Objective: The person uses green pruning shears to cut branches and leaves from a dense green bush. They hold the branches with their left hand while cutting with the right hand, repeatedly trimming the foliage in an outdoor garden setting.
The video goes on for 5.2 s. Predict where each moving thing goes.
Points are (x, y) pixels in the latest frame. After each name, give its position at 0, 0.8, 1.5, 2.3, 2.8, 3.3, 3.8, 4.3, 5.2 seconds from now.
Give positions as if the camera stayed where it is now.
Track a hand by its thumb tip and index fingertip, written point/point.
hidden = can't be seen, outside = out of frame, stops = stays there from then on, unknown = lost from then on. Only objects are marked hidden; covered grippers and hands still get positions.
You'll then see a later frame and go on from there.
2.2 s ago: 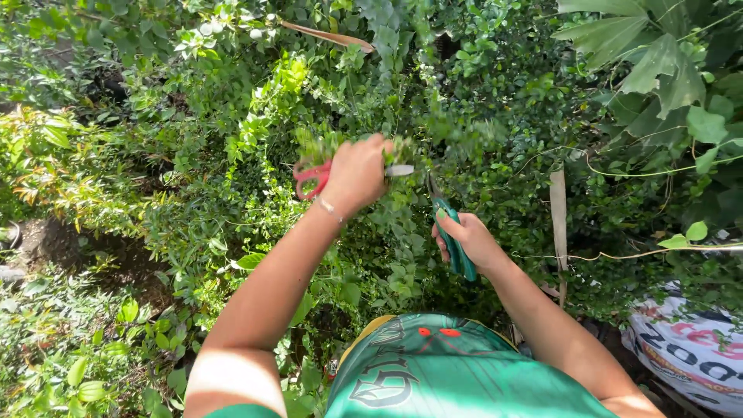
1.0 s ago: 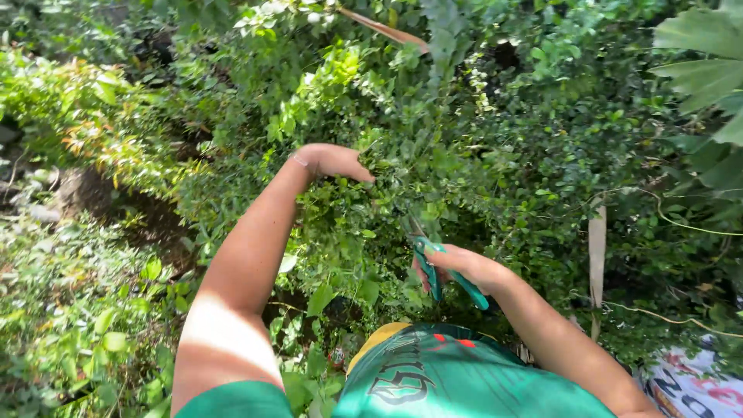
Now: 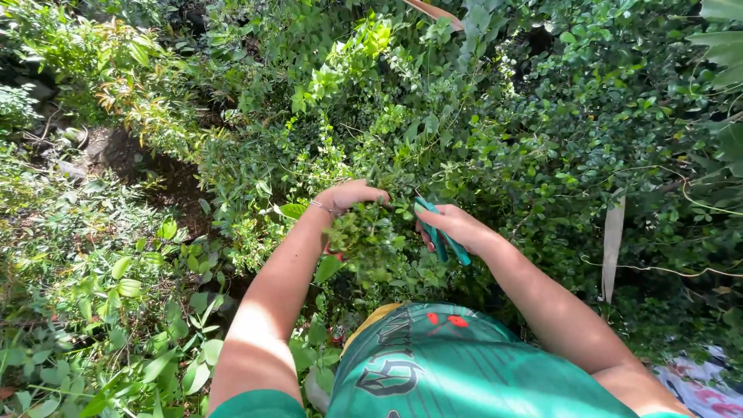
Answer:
green pruning shears: (435, 225) (450, 230) (463, 246) (486, 215) (483, 221) (492, 239) (489, 245) (474, 222) (473, 238)
red-handled scissors: (336, 250) hidden hidden hidden (387, 196) (433, 114) (391, 212) (409, 251) (403, 259)
bunch of leafy sprigs: (369, 236) (400, 250) (410, 246) (376, 224) (425, 182) (463, 114) (431, 194) (429, 223) (426, 235)
left hand: (384, 198)/(388, 201) (405, 208)/(427, 199) (404, 209)/(409, 216) (380, 192)/(394, 179) (433, 163)/(422, 156) (492, 138)/(492, 128) (444, 173)/(437, 169) (426, 190)/(432, 193) (427, 201)/(432, 206)
right hand: (418, 210)/(421, 230) (438, 222)/(436, 242) (463, 235)/(452, 254) (475, 198)/(474, 224) (469, 213)/(477, 231) (474, 225)/(485, 244) (479, 234)/(476, 252) (460, 206)/(463, 225) (456, 207)/(460, 229)

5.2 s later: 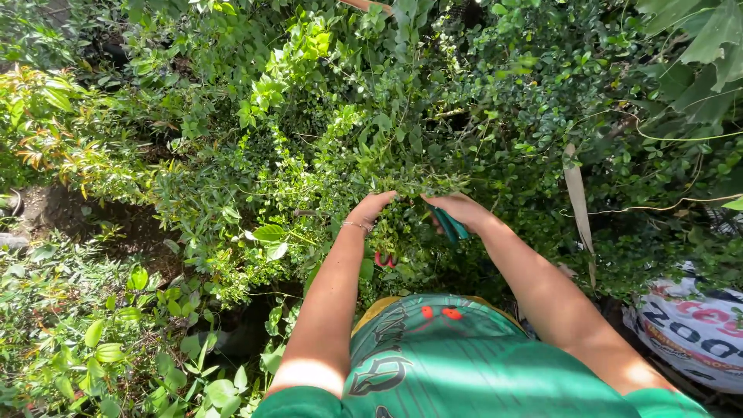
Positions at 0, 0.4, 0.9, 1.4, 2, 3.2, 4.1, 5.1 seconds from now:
green pruning shears: (447, 221) (452, 226) (516, 217) (434, 266) (448, 311) (319, 281) (445, 305) (464, 395)
red-handled scissors: (384, 255) (396, 255) (404, 231) (358, 297) (346, 389) (178, 327) (233, 267) (349, 276)
bunch of leafy sprigs: (401, 226) (398, 221) (379, 195) (297, 278) (282, 389) (114, 307) (210, 225) (371, 246)
left hand: (394, 192)/(400, 196) (379, 187)/(386, 184) (319, 192)/(341, 177) (265, 320)/(268, 292) outside/(270, 415) (126, 323)/(112, 312) (177, 212)/(195, 195) (369, 207)/(374, 209)
right hand: (425, 194)/(433, 214) (439, 216)/(439, 229) (490, 229)/(495, 197) (438, 279)/(426, 244) (437, 342)/(449, 302) (312, 305)/(313, 266) (409, 307)/(453, 299) (438, 389)/(462, 357)

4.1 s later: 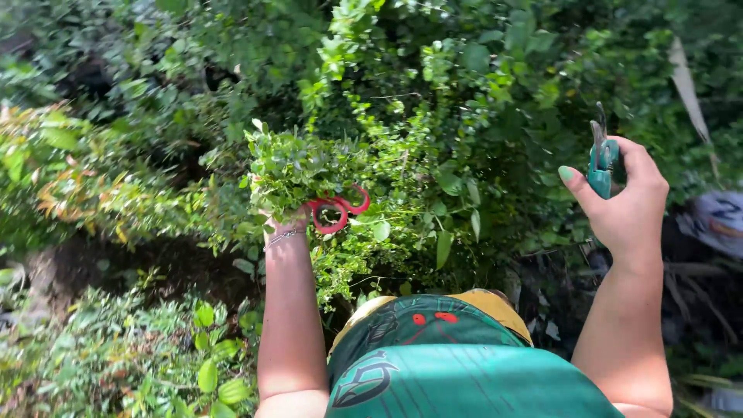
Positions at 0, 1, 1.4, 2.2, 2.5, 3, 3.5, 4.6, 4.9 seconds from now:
green pruning shears: (601, 159) (599, 256) (563, 197) (530, 162) (530, 203) (523, 234) (489, 232) (475, 209) (511, 176)
red-handled scissors: (332, 208) (429, 204) (458, 233) (450, 239) (446, 255) (350, 245) (358, 278) (317, 299) (290, 316)
bunch of leafy sprigs: (302, 171) (445, 170) (473, 200) (468, 207) (453, 225) (307, 211) (368, 230) (318, 256) (285, 269)
left hand: (270, 161)/(281, 143) (440, 129)/(440, 134) (465, 162)/(466, 166) (457, 173)/(457, 176) (434, 187)/(446, 184) (261, 200)/(275, 172) (340, 196)/(357, 189) (276, 225)/(290, 215) (238, 250)/(257, 237)
right hand: (562, 173)/(604, 154) (575, 257)/(584, 228) (556, 186)/(538, 192) (512, 163)/(518, 176) (517, 205)/(516, 214) (519, 243)/(502, 242) (499, 220)/(464, 222) (478, 231)/(460, 190) (502, 204)/(491, 154)

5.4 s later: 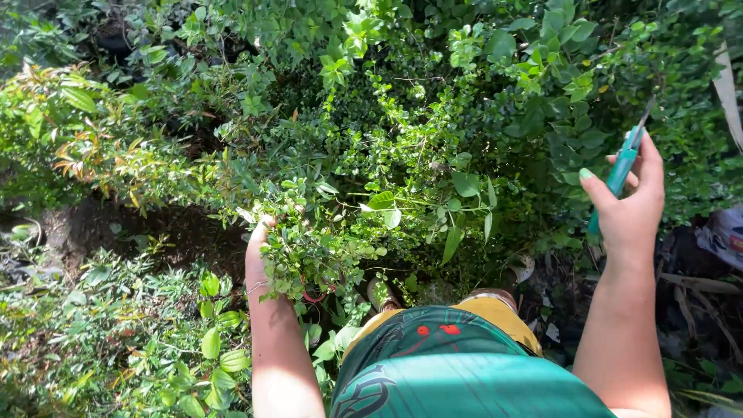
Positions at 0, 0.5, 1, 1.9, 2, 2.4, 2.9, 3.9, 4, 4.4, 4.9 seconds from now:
green pruning shears: (622, 166) (589, 202) (503, 161) (583, 172) (597, 167) (565, 128) (529, 165) (497, 208) (495, 209) (488, 211) (520, 219)
red-handled scissors: (312, 289) (338, 270) (358, 274) (418, 226) (425, 221) (452, 199) (434, 242) (413, 264) (410, 266) (408, 270) hidden
bunch of leafy sprigs: (311, 246) (346, 225) (375, 230) (410, 180) (417, 180) (470, 162) (455, 211) (438, 237) (436, 239) (437, 242) (439, 163)
left hand: (274, 218)/(293, 210) (313, 191)/(331, 185) (343, 192)/(354, 193) (391, 133)/(398, 137) (397, 126)/(405, 129) (463, 114)/(481, 111) (456, 162)/(478, 169) (433, 196)/(438, 199) (431, 198)/(435, 200) (429, 201)/(433, 203) (446, 125)/(443, 124)
right hand: (582, 179)/(637, 134) (565, 213)/(587, 172) (489, 164)/(494, 162) (585, 181)/(564, 170) (607, 172)/(572, 150) (568, 127)/(544, 118) (518, 176)/(522, 145) (490, 221)/(488, 221) (489, 224)/(485, 221) (483, 224)/(484, 227) (515, 232)/(511, 233)

